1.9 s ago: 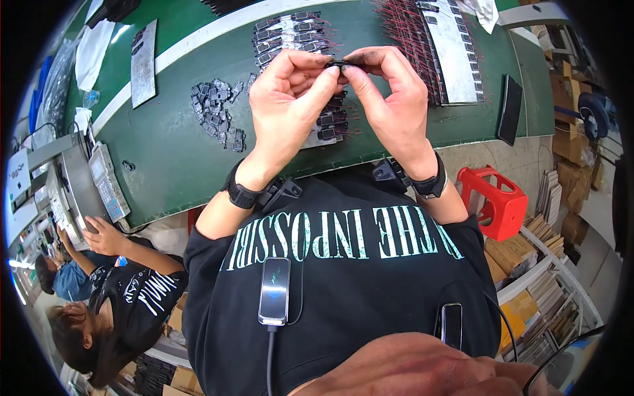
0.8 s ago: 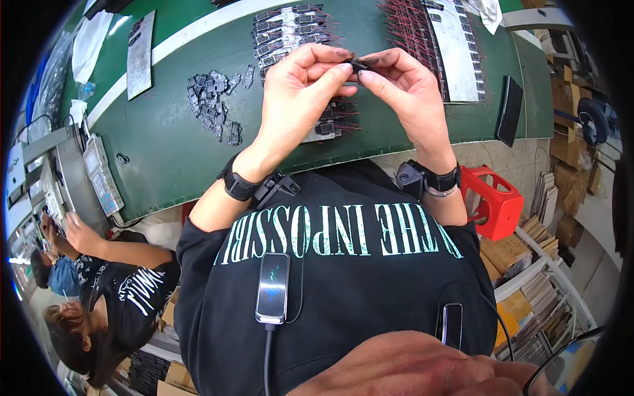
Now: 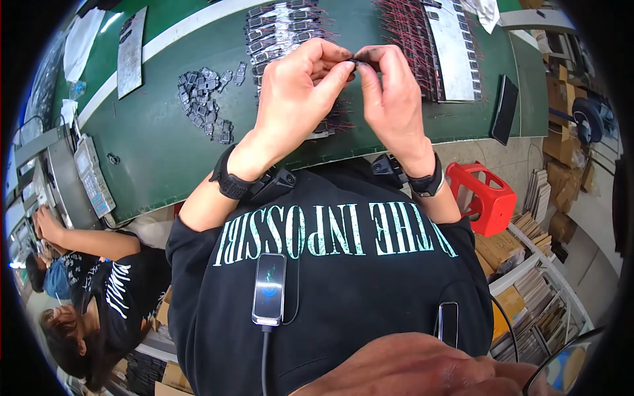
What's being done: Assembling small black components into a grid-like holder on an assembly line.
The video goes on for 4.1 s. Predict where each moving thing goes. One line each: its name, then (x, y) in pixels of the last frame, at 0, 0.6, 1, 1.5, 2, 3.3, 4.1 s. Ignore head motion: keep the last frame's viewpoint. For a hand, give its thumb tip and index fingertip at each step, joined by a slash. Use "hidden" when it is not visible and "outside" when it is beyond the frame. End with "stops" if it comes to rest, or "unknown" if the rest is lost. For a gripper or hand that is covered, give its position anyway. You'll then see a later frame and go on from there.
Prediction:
small black wired component: (355, 62) (379, 31) (412, 14) (408, 9) (425, 14) stops
small black wired component: hidden (430, 12) (472, 14) (443, 80) (413, 95) (335, 76) (332, 67)
left hand: (346, 64)/(346, 59) (364, 26)/(369, 20) (406, 10)/(404, 4) (399, 5)/(389, 6) (238, 15)/(242, 15) (321, 80)/(328, 63) (324, 79)/(329, 53)
right hand: (358, 68)/(361, 59) (433, 18)/(431, 6) (467, 26)/(467, 16) (449, 86)/(448, 71) (419, 98)/(419, 83) (346, 80)/(342, 70) (344, 69)/(340, 57)

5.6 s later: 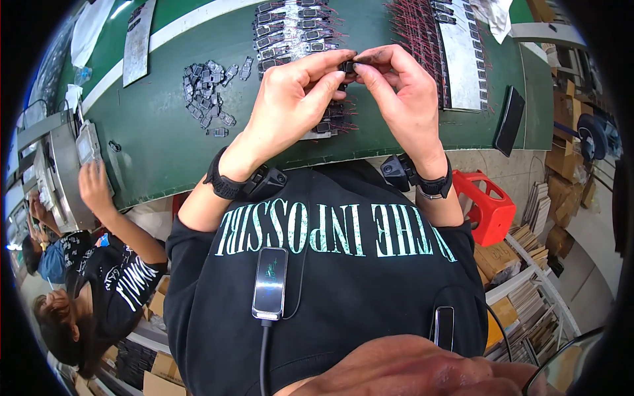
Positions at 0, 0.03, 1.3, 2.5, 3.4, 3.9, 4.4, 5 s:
small black wired component: (349, 67) (348, 68) (353, 69) (455, 40) (455, 27) (450, 30) stops
small black plastic cover: (347, 67) (346, 68) (352, 69) (448, 40) (448, 28) hidden hidden hidden
left hand: (339, 75)/(346, 53) (338, 75)/(346, 52) (343, 75)/(343, 65) (359, 88)/(357, 39) (340, 92)/(349, 67) (302, 83)/(310, 61) (221, 84)/(221, 74) (232, 61)/(231, 52)
right hand: (362, 69)/(363, 62) (362, 69)/(363, 62) (364, 77)/(364, 67) (457, 43)/(460, 38) (460, 33)/(457, 22) (464, 1)/outside (474, 1)/outside (479, 4)/(480, 0)

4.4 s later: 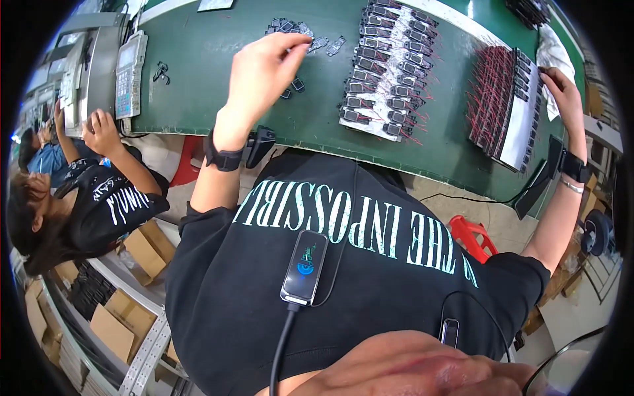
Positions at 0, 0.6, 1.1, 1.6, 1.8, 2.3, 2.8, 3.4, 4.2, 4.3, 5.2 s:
small black wired component: (541, 70) (540, 74) (459, 104) (434, 96) (431, 96) (435, 94) (432, 97) (430, 95) stops
small black plastic cover: hidden (330, 25) (447, 98) (431, 94) (428, 94) (432, 93) (429, 96) (429, 94) (432, 91) stops
left hand: (303, 50)/(305, 40) (327, 33)/(329, 24) (438, 96)/(449, 86) (423, 102)/(436, 83) (422, 101)/(432, 84) (428, 99)/(434, 83) (420, 100)/(430, 83) (420, 99)/(429, 84) (428, 99)/(437, 84) stops
right hand: (544, 76)/(543, 74) (548, 82)/(550, 79) (464, 112)/(463, 99) (450, 107)/(447, 97) (446, 104)/(444, 95) (449, 100)/(445, 88) (443, 101)/(442, 95) (442, 100)/(444, 91) (440, 102)/(445, 92) (440, 102)/(446, 92) (447, 104)/(451, 93)

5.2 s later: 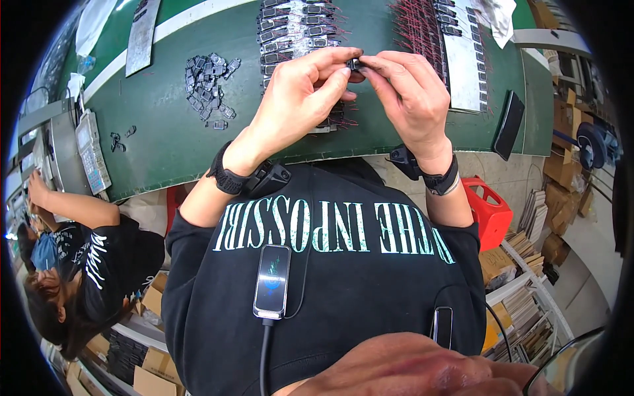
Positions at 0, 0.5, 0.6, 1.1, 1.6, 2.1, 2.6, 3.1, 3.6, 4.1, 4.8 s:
small black wired component: (355, 65) (353, 62) (352, 63) (351, 69) (364, 71) (477, 5) (466, 2) stops
small black wired component: hidden hidden hidden hidden hidden hidden (479, 5) (481, 12) (505, 16) (371, 89) (349, 52)
small black plastic cover: (354, 65) (352, 62) (351, 63) (350, 70) (363, 72) (474, 5) hidden hidden hidden hidden hidden
small black plastic cover: hidden hidden hidden hidden hidden hidden hidden hidden (241, 60) (295, 36) (345, 52)
left hand: (346, 70)/(358, 54) (344, 71)/(353, 53) (344, 72)/(353, 54) (343, 73)/(350, 59) (358, 84)/(356, 68) (338, 85)/(339, 56) (322, 90)/(334, 72) (182, 63)/(186, 51) (238, 63)/(237, 55) (282, 35)/(283, 17) (333, 54)/(339, 42)
right hand: (373, 71)/(370, 58) (370, 70)/(370, 57) (368, 70)/(367, 58) (365, 77)/(364, 64) (373, 82)/(375, 68) (486, 14)/(485, 11) (479, 6)/(478, 2) (486, 15)/(485, 5) (510, 23)/(508, 18) (379, 91)/(370, 72) (359, 58)/(357, 47)

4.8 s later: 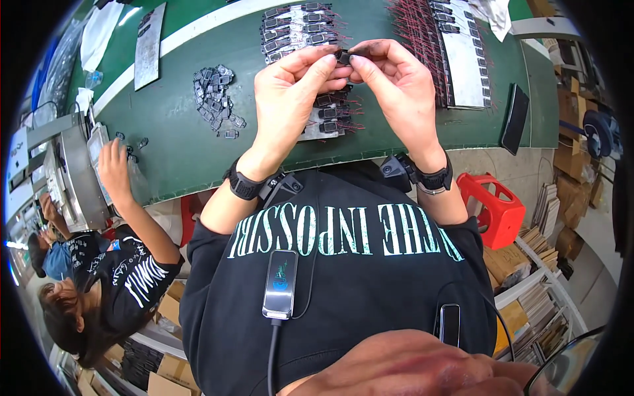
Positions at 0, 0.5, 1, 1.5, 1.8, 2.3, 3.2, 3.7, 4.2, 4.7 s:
small black wired component: (346, 57) (344, 60) (342, 64) (345, 59) (345, 60) (468, 3) stops
small black wired component: hidden hidden hidden hidden hidden hidden (475, 14) (485, 13) (465, 83) (431, 83)
small black plastic cover: (342, 57) (342, 60) (340, 64) (344, 59) (346, 60) (468, 3) hidden hidden hidden hidden
right hand: (356, 63)/(353, 51) (356, 65)/(355, 57) (356, 66)/(354, 59) (358, 63)/(358, 53) (361, 64)/(365, 52) (477, 9)/(474, 3) (479, 21)/(478, 13) (486, 19)/(486, 12) (475, 86)/(471, 73) (441, 86)/(438, 73)

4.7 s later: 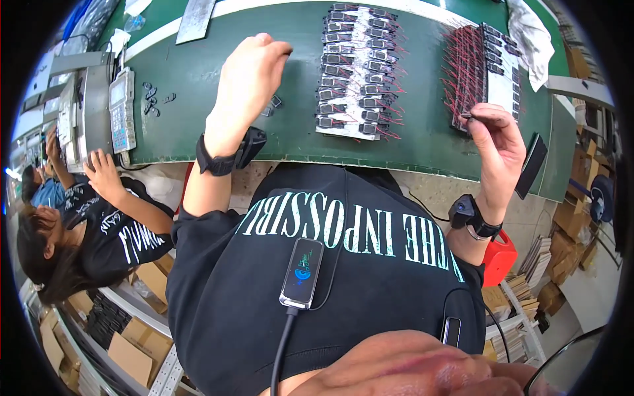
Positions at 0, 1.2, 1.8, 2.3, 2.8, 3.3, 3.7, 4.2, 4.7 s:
small black wired component: (467, 117) (399, 72) (400, 77) (405, 81) (410, 80) (524, 88) (510, 60) (515, 68) (515, 68)
small black plastic cover: (288, 51) (395, 71) (398, 76) (404, 81) (408, 80) (522, 87) (508, 59) hidden hidden
left hand: (278, 59)/(284, 50) (387, 70)/(394, 62) (389, 76)/(397, 67) (392, 81)/(398, 76) (403, 87)/(402, 75) (395, 96)/(402, 79) (389, 106)/(401, 93) (369, 90)/(379, 81) (253, 40)/(252, 35)
right hand: (475, 121)/(475, 109) (408, 79)/(406, 69) (409, 83)/(408, 75) (412, 86)/(415, 77) (414, 90)/(419, 78) (530, 97)/(526, 90) (515, 63)/(512, 58) (523, 81)/(525, 74) (522, 82)/(523, 74)

